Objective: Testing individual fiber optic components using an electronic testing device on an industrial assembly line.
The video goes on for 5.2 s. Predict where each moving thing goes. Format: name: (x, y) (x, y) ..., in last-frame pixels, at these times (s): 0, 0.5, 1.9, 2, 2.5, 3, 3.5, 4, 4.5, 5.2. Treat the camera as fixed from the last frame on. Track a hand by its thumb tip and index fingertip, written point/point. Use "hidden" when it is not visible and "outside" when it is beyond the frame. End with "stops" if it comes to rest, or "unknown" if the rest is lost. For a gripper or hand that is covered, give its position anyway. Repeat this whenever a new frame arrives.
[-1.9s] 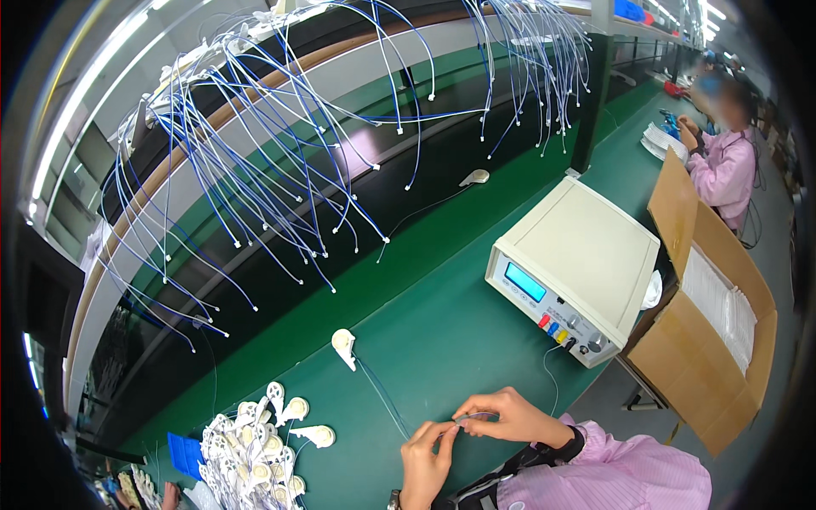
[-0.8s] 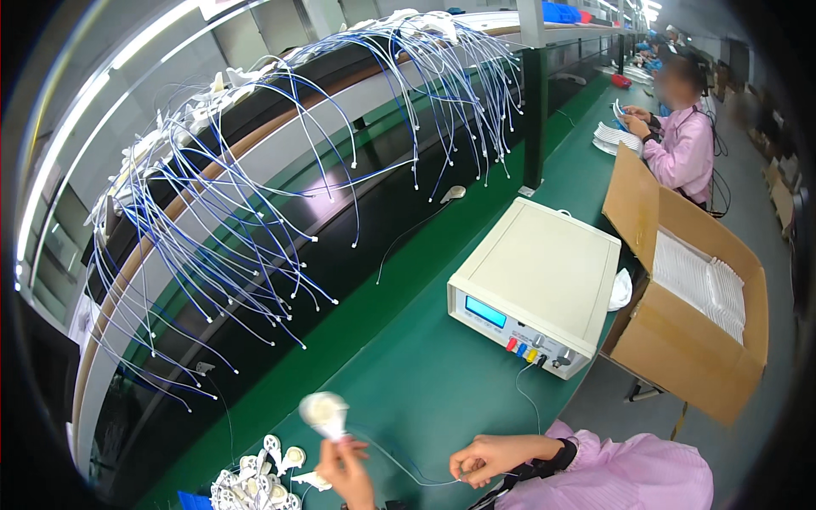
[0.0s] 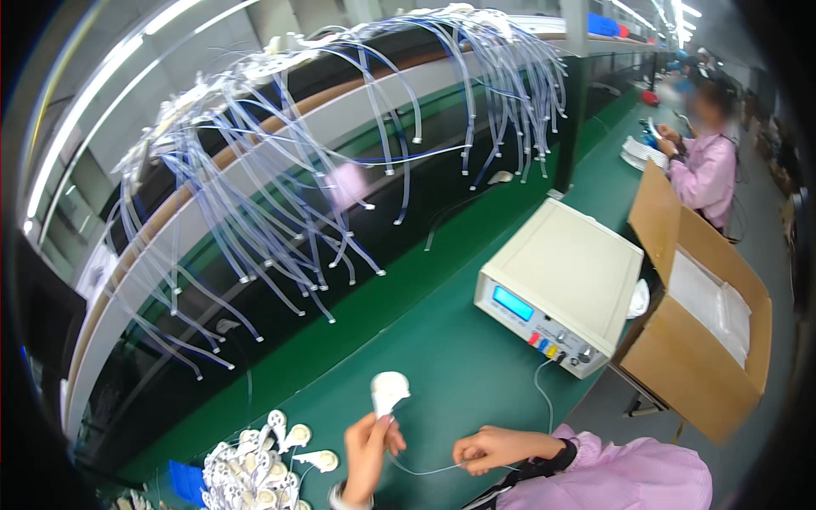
white plastic component with blue-white wire: (389, 389) (469, 173) stops
white plastic component with blue-white wire: (226, 326) (226, 326) (333, 344) (333, 344) (351, 337) (367, 328) (372, 328) (381, 322) (385, 326) (346, 342)
thin test lead with connector: (469, 464) (504, 422) (466, 439) (464, 439) (463, 452) (468, 451) (466, 452) (482, 441) (469, 490) (442, 483)
left hand: (386, 418)/(396, 430) (286, 354)/(281, 358) (450, 448)/(448, 446) (448, 448)/(446, 447) (449, 455)/(453, 460) (451, 454)/(457, 462) (454, 455)/(453, 469) (459, 428)/(461, 435) (395, 363)/(399, 354) (355, 339)/(360, 334)
right hand: (470, 471)/(463, 468) (492, 414)/(480, 398) (465, 445)/(459, 433) (464, 446)/(457, 435) (468, 454)/(459, 447) (470, 452)/(464, 443) (472, 457)/(463, 449) (480, 449)/(474, 438) (473, 504)/(468, 496) (442, 498)/(435, 492)

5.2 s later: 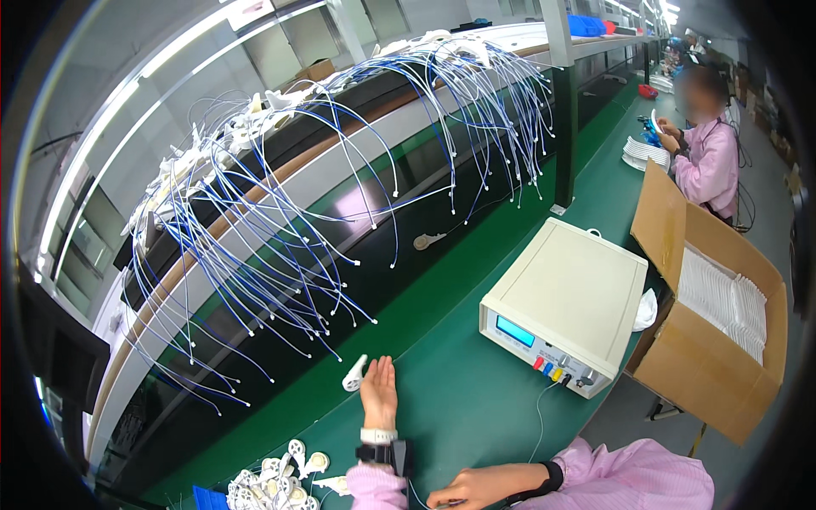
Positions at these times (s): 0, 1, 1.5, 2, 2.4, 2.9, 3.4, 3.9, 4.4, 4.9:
white plastic component with blue-white wire: (354, 375) hidden hidden hidden hidden hidden (313, 350) (384, 283) stops
thin test lead with connector: (449, 504) hidden hidden hidden hidden hidden hidden (484, 454) (490, 451) (491, 448)
left hand: (368, 368)/(373, 362) (352, 389)/(357, 380) (356, 413)/(360, 406) (360, 449)/(360, 443) (365, 418)/(364, 410) (396, 420)/(396, 406) (353, 367)/(351, 363) (378, 497)/(367, 486) (358, 483)/(340, 475) (379, 467)/(367, 458)
right hand: outside outside (458, 506)/(460, 503) (453, 473)/(454, 469) (449, 452)/(451, 452) (450, 449)/(449, 450) (466, 444)/(451, 435) (476, 448)/(467, 448) stops

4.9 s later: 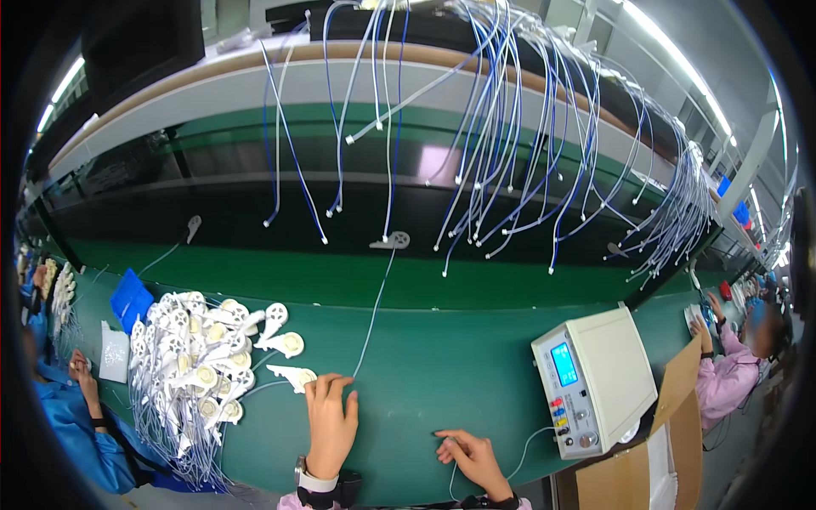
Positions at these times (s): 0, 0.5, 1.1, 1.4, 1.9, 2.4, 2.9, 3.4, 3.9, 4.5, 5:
white plastic component with blue-white wire: (300, 379) (300, 379) (300, 379) (299, 377) (329, 385) (357, 385) (369, 387) (398, 387) (401, 386) (403, 386) (381, 379)
thin test lead with connector: (455, 448) (451, 449) (454, 447) (454, 448) (448, 446) (458, 445) (526, 437) (486, 437) (469, 442) (461, 451) (458, 464)
left hand: (352, 397)/(348, 381) (319, 395)/(318, 382) (241, 408)/(233, 402) (234, 408)/(228, 402) (376, 414)/(382, 381) (441, 472)/(464, 443) (466, 447)/(464, 451) (451, 440)/(451, 446) (450, 440)/(448, 443) (443, 449)/(443, 446) (341, 412)/(360, 425)
right hand: (448, 441)/(439, 435) (446, 444)/(436, 437) (449, 441)/(441, 435) (448, 441)/(441, 435) (448, 441)/(441, 434) (454, 442)/(447, 435) (529, 428)/(526, 420) (477, 436)/(471, 425) (465, 443)/(463, 431) (455, 456)/(453, 446) (444, 469)/(451, 460)

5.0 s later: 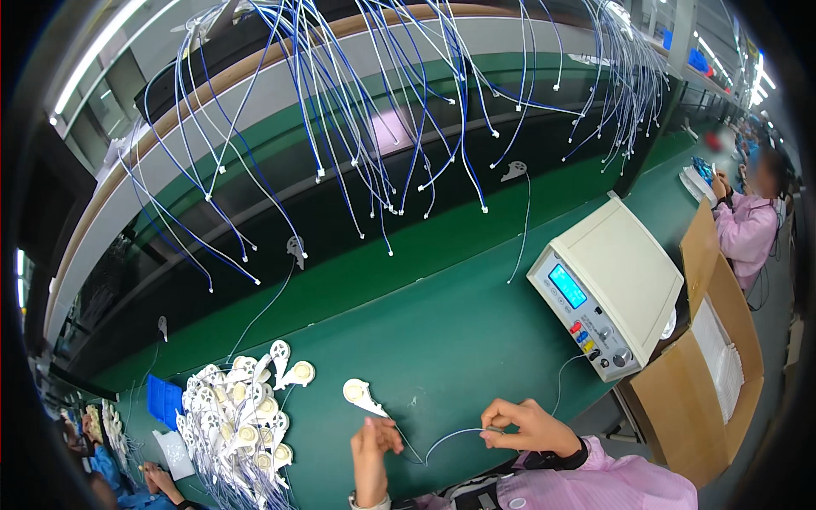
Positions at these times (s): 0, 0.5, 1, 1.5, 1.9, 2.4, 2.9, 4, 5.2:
white plastic component with blue-white wire: (358, 393) (356, 391) (371, 392) (398, 393) (426, 207) (559, 128) stops
white plastic component with blue-white wire: (296, 247) (296, 247) (296, 247) (296, 247) (296, 247) (296, 247) (434, 197) (523, 246) (519, 327)
thin test lead with connector: (495, 430) (497, 433) (489, 436) (495, 433) (541, 394) (531, 401) (526, 393) (466, 413) (518, 482)
left hand: (368, 419)/(394, 421) (364, 392)/(384, 392) (337, 497)/(347, 485) (362, 439)/(373, 443) (412, 243)/(420, 256) (309, 311)/(301, 304) (388, 339)/(395, 356) (449, 407)/(449, 413) (431, 348)/(405, 312)
right hand: (482, 439)/(487, 427) (485, 441)/(487, 431) (480, 441)/(482, 434) (484, 439)/(487, 434) (532, 382)/(522, 370) (520, 394)/(516, 377) (517, 394)/(514, 384) (464, 422)/(464, 407) (509, 498)/(501, 494)

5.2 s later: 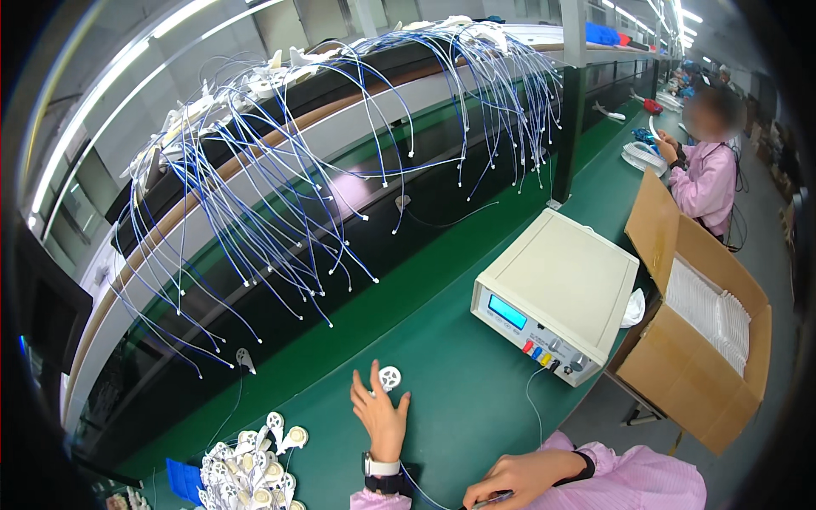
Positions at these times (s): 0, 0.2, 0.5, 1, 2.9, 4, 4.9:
white plastic component with blue-white wire: (389, 377) (394, 378) (399, 395) (388, 393) (460, 392) hidden (273, 325)
thin test lead with connector: (492, 499) (489, 496) (486, 492) (467, 471) (487, 438) hidden (508, 423)
left hand: (405, 393)/(372, 367) (404, 384)/(394, 365) (382, 391)/(391, 382) (425, 483)/(426, 468) (447, 431)/(461, 437) outside/(317, 503) (290, 354)/(295, 353)

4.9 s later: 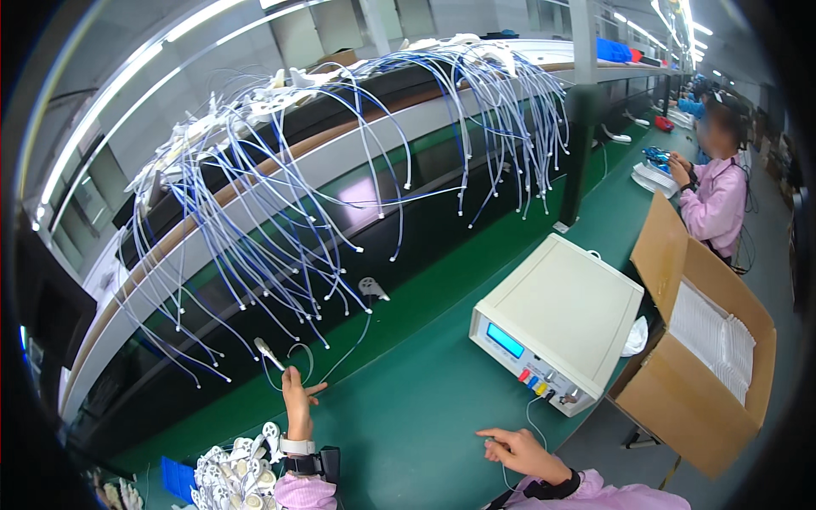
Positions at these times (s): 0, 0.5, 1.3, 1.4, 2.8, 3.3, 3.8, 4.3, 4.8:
white plastic component with blue-white wire: (370, 288) (378, 282) (372, 333) (373, 345) (381, 348) (384, 346) (369, 414) (426, 441) (457, 489)
thin test lead with connector: (501, 448) (497, 445) (448, 449) (445, 458) (444, 464) (443, 466) outside stops
left hand: (288, 368)/(294, 367) (318, 388)/(319, 387) (411, 437)/(415, 435) (412, 443)/(424, 447) (429, 457)/(432, 456) (429, 461)/(431, 460) (385, 434)/(406, 426) (393, 453)/(373, 431) (456, 475)/(469, 465)
right hand: (490, 445)/(479, 436) (488, 443)/(479, 438) (451, 456)/(452, 444) (444, 465)/(445, 452) (440, 464)/(434, 464) (440, 466)/(432, 464) outside outside outside

